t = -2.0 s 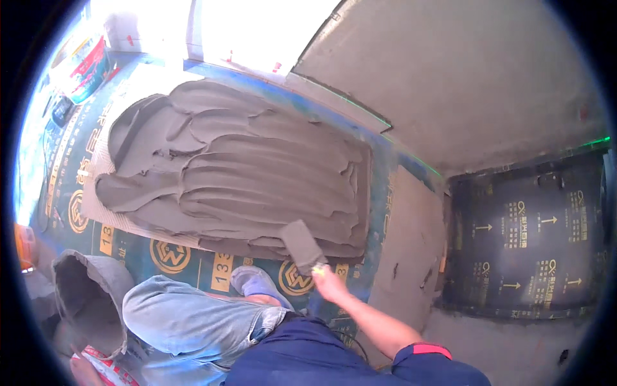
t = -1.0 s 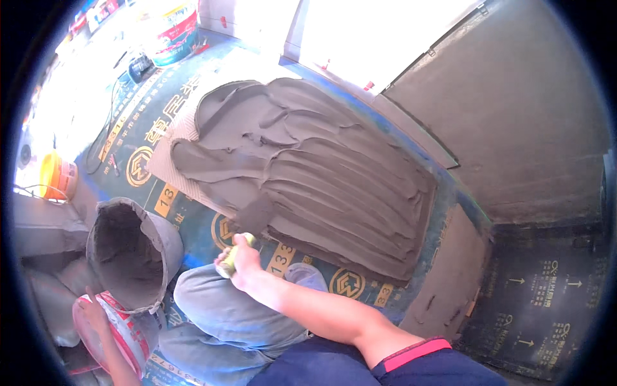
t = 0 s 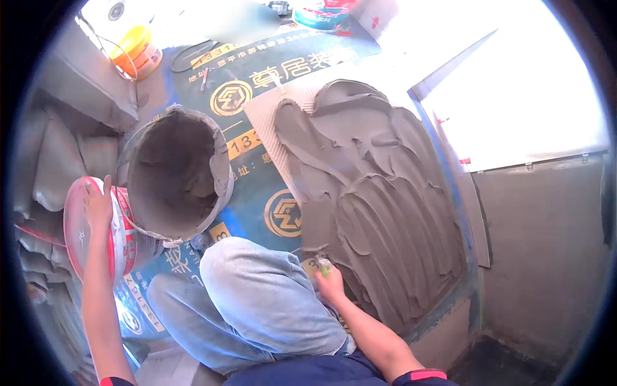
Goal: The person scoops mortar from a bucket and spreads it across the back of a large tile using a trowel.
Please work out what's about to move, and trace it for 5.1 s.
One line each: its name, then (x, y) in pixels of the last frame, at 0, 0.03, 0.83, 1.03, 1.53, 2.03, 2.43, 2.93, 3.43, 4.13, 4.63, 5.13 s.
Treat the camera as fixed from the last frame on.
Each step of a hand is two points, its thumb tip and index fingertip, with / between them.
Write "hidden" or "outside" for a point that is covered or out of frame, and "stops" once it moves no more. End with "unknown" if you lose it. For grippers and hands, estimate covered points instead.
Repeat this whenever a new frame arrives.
trowel with green handle: (318, 236) (316, 236) (286, 205) (360, 251) (302, 172) (337, 254) (269, 161) (335, 131) (374, 103) (377, 102) (343, 95) (328, 70)
right hand: (316, 271)/(320, 270) (312, 270)/(317, 268) (301, 243)/(307, 238) (351, 263)/(354, 267) (300, 191)/(299, 200) (330, 261)/(330, 268) (265, 165)/(266, 171) (349, 150)/(361, 142) (387, 102)/(387, 117) (384, 120)/(395, 126) (361, 93)/(354, 106) (336, 68)/(330, 81)

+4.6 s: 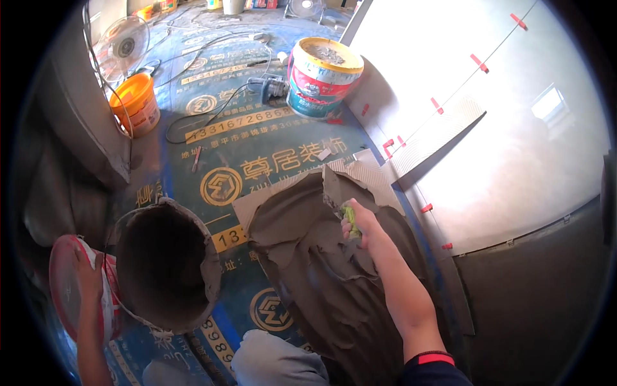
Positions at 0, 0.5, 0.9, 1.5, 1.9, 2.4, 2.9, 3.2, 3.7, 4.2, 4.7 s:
trowel with green handle: (337, 200) (324, 171) (327, 175) (301, 180) (368, 180) (294, 222) (370, 212) (302, 230) (269, 240) (289, 324) (196, 259)
right hand: (355, 199)/(347, 212) (331, 169)/(325, 183) (345, 191)/(357, 189) (316, 177)/(323, 188) (377, 180)/(372, 190) (317, 222)/(316, 235) (381, 215)/(379, 224) (330, 237)/(326, 249) (297, 246)/(302, 239) (320, 318)/(324, 313) (257, 270)/(257, 265)

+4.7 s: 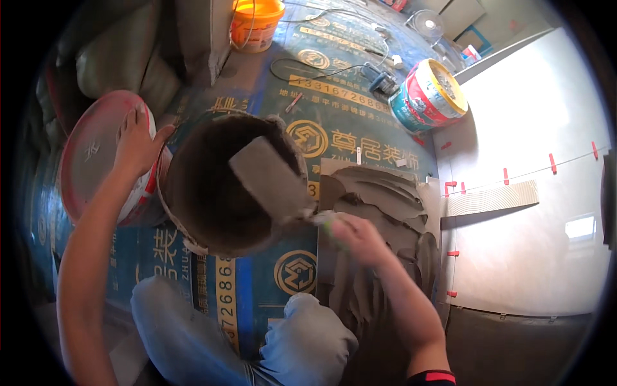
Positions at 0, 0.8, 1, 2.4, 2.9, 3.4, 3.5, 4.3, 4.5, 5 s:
trowel with green handle: (280, 190) (360, 285) (366, 244) (329, 146) (355, 175) (355, 164) (346, 180) (357, 179) (349, 172) (360, 194)
right hand: (342, 228)/(335, 225) (395, 302)/(395, 294) (403, 261)/(402, 253) (344, 149)/(333, 157) (376, 191)/(380, 202) (369, 186)/(374, 183) (369, 201)/(373, 198) (374, 204)/(377, 204) (367, 188)/(370, 194) (374, 219)/(382, 213)

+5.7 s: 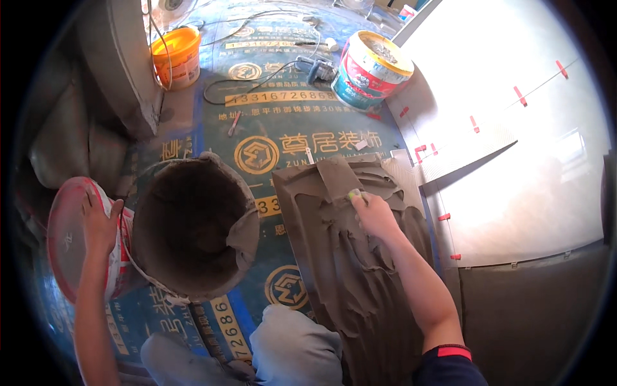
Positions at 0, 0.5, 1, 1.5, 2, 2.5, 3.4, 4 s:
trowel with green handle: (342, 182) (379, 151) (371, 182) (324, 211) (400, 189) (390, 202) (415, 224) (397, 210)
right hand: (356, 197)/(359, 204) (379, 167)/(384, 171) (380, 197)/(382, 195) (347, 223)/(342, 228) (403, 202)/(405, 202) (396, 231)/(403, 220) (416, 242)/(417, 247) (401, 211)/(396, 211)

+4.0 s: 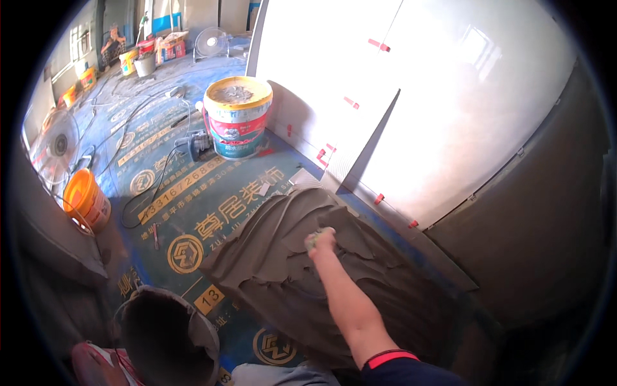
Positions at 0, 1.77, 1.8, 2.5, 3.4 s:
trowel with green handle: (322, 230) (313, 185) (315, 182) (368, 219) (302, 180)
right hand: (327, 228)/(321, 231) (319, 182)/(317, 187) (319, 181)/(317, 185) (363, 225)/(368, 229) (316, 181)/(311, 187)

